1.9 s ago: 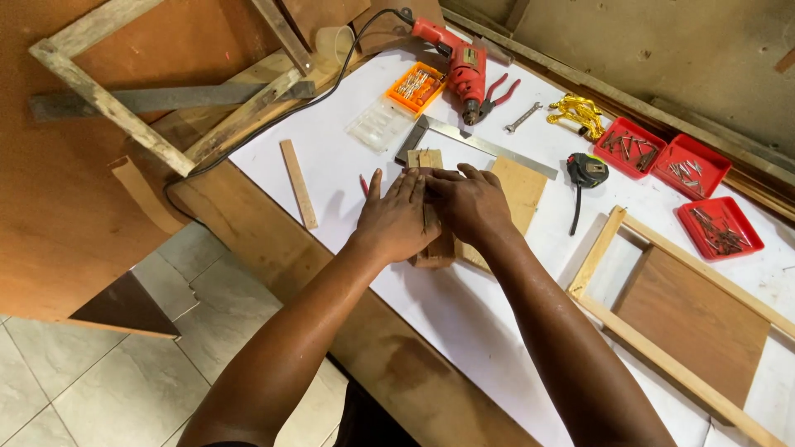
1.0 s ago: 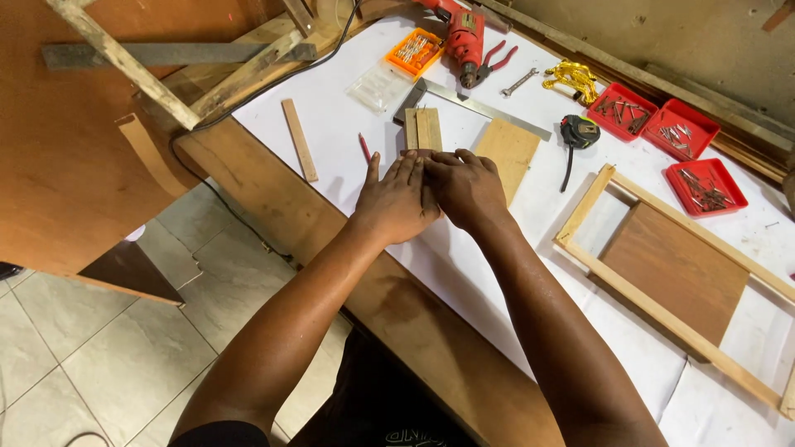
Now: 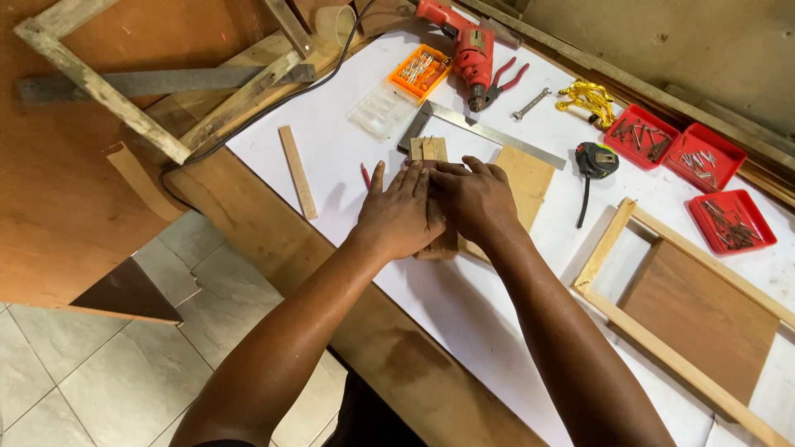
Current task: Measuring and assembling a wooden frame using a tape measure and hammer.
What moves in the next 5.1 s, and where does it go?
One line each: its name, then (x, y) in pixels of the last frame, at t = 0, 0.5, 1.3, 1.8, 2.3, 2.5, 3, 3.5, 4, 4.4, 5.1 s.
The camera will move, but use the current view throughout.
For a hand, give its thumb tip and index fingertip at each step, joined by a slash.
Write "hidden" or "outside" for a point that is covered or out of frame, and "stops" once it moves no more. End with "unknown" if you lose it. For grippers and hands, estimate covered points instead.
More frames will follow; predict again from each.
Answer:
dark red sandpaper block: (429, 166) (430, 150) (435, 235) (430, 178) (442, 172) (446, 170) (457, 164) (506, 216) (525, 232) stops
thin wooden strip: (429, 186) (429, 186) (429, 186) (429, 186) (429, 186) (429, 186) (429, 186) (429, 186) (445, 203) (446, 207) (437, 208)
left hand: (441, 211)/(419, 166) (441, 200)/(419, 152) (445, 291)/(424, 234) (454, 234)/(420, 178) (431, 178)/(414, 140) (432, 184)/(416, 144) (456, 201)/(444, 159) (503, 246)/(494, 216) (458, 226)/(454, 207) (451, 216)/(447, 200) (433, 218)/(430, 197)
right hand: (437, 196)/(428, 170) (440, 181)/(429, 157) (458, 266)/(434, 244) (438, 209)/(429, 184) (433, 165)/(424, 143) (437, 174)/(426, 150) (480, 189)/(460, 162) (527, 240)/(507, 221) (477, 244)/(466, 212) (458, 238)/(453, 208) (432, 241)/(435, 201)

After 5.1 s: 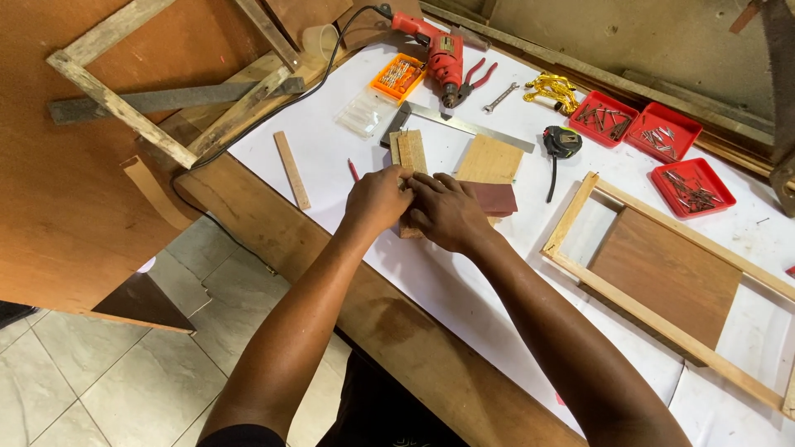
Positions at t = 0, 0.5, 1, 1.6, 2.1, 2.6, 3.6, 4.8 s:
dark red sandpaper block: (489, 199) (489, 199) (488, 199) (487, 200) (428, 187) (407, 189) (405, 148) (411, 180)
left hand: (410, 193)/(406, 175) (406, 188)/(406, 171) (456, 191)/(461, 170) (481, 218)/(474, 201) (413, 194)/(419, 176) (396, 213)/(397, 184) (391, 167)/(396, 145) (416, 213)/(402, 174)
right hand: (410, 213)/(411, 179) (407, 208)/(407, 177) (466, 204)/(461, 175) (503, 210)/(486, 192) (447, 197)/(430, 179) (421, 206)/(407, 182) (412, 164)/(404, 140) (423, 198)/(409, 172)

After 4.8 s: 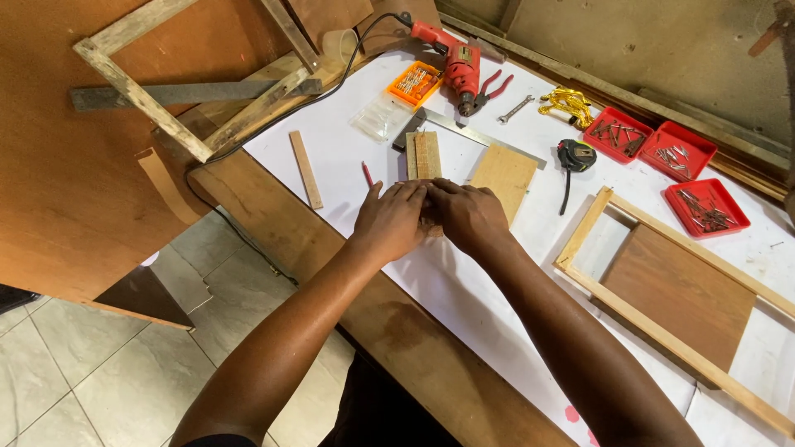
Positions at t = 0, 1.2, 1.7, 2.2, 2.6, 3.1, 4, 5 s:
dark red sandpaper block: (429, 192) (430, 197) (428, 197) (423, 149) (421, 150) (431, 191) (426, 163) (429, 185)
left hand: (431, 226)/(419, 186) (420, 221)/(422, 184) (432, 222)/(421, 188) (433, 183)/(412, 138) (436, 189)/(411, 138) (433, 240)/(420, 180) (437, 209)/(421, 147) (428, 238)/(420, 171)
right hand: (439, 211)/(426, 184) (446, 214)/(424, 191) (448, 212)/(432, 189) (431, 164)/(421, 138) (430, 166)/(421, 139) (446, 209)/(434, 180) (434, 182)/(425, 152) (442, 203)/(430, 173)

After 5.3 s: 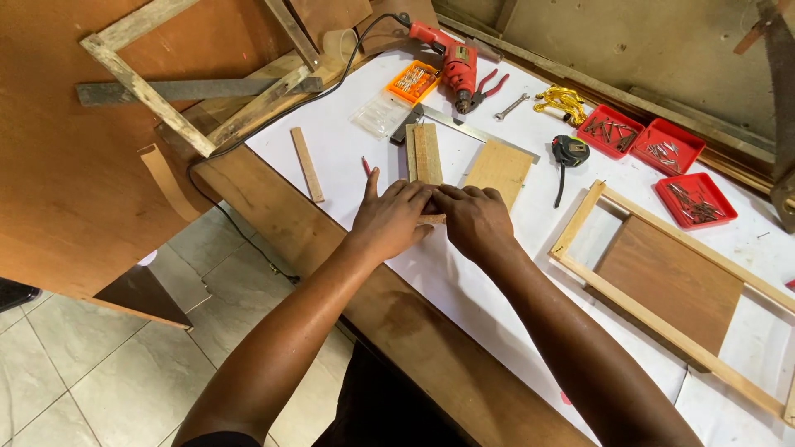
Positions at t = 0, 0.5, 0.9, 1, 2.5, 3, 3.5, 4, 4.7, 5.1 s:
dark red sandpaper block: (432, 201) (424, 165) (420, 114) (419, 114) (417, 159) (412, 112) (418, 133) (426, 193) (422, 145) (416, 111)
left hand: (428, 229)/(426, 186) (432, 223)/(421, 163) (437, 183)/(414, 123) (435, 183)/(415, 124) (421, 192)/(412, 158) (415, 154)/(408, 123) (434, 188)/(410, 137) (430, 236)/(417, 183) (442, 205)/(415, 146) (417, 152)/(409, 119)
right hand: (451, 212)/(436, 194) (436, 192)/(426, 168) (431, 162)/(421, 132) (430, 154)/(421, 131) (424, 190)/(421, 163) (421, 145)/(414, 126) (430, 170)/(420, 140) (444, 212)/(427, 191) (429, 179)/(422, 153) (425, 147)/(415, 125)

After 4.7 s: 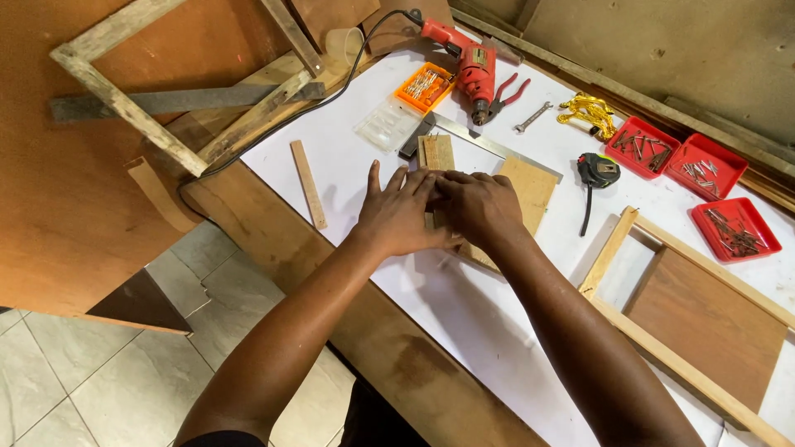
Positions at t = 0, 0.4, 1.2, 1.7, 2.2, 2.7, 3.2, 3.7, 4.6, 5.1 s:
dark red sandpaper block: (436, 190) (428, 154) (447, 225) (498, 243) (498, 233) (517, 238) stops
thin wooden strip: (436, 174) (436, 174) (436, 174) (436, 174) (436, 174) (427, 188) (421, 197) (428, 184) (437, 192) (435, 176)
left hand: (454, 240)/(426, 172) (428, 176)/(420, 139) (445, 254)/(435, 208) (491, 271)/(483, 225) (484, 237)/(483, 227) (423, 217)/(415, 188) (400, 194)/(404, 186) (407, 188)/(409, 164) (415, 194)/(426, 172) (396, 181)/(399, 169)
right hand: (441, 210)/(434, 181) (437, 172)/(427, 147) (458, 246)/(446, 215) (515, 255)/(495, 233) (516, 247)/(511, 221) (435, 220)/(432, 200) (446, 195)/(445, 185) (453, 187)/(449, 178) (444, 200)/(451, 183) (488, 159)/(475, 154)

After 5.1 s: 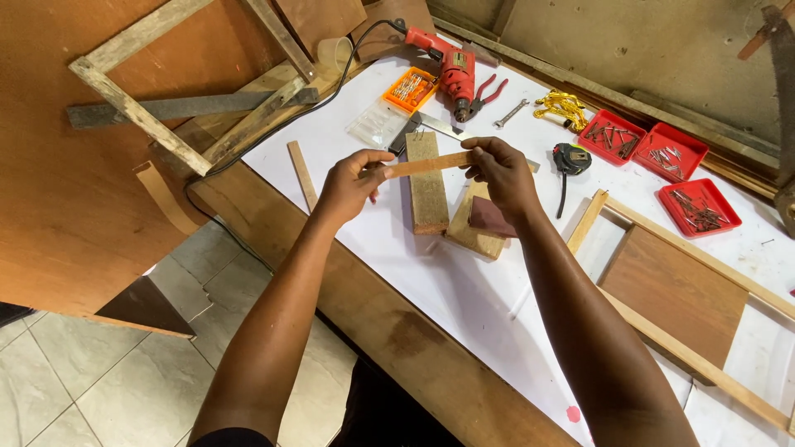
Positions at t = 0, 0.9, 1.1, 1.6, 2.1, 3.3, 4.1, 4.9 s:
thin wooden strip: (427, 165) (451, 175) (482, 203) (636, 279) (731, 326) (756, 332) stops
left hand: (391, 172)/(393, 162) (409, 190)/(411, 181) (455, 217)/(458, 206) (607, 284)/(604, 277) (690, 331)/(691, 306) (672, 363)/(671, 343) stops
right hand: (476, 149)/(464, 146) (497, 162)/(500, 143) (535, 170)/(543, 156) (637, 263)/(642, 252) (697, 331)/(713, 308) (674, 364)/(690, 348) (675, 362)/(688, 348) (681, 365)/(698, 361)

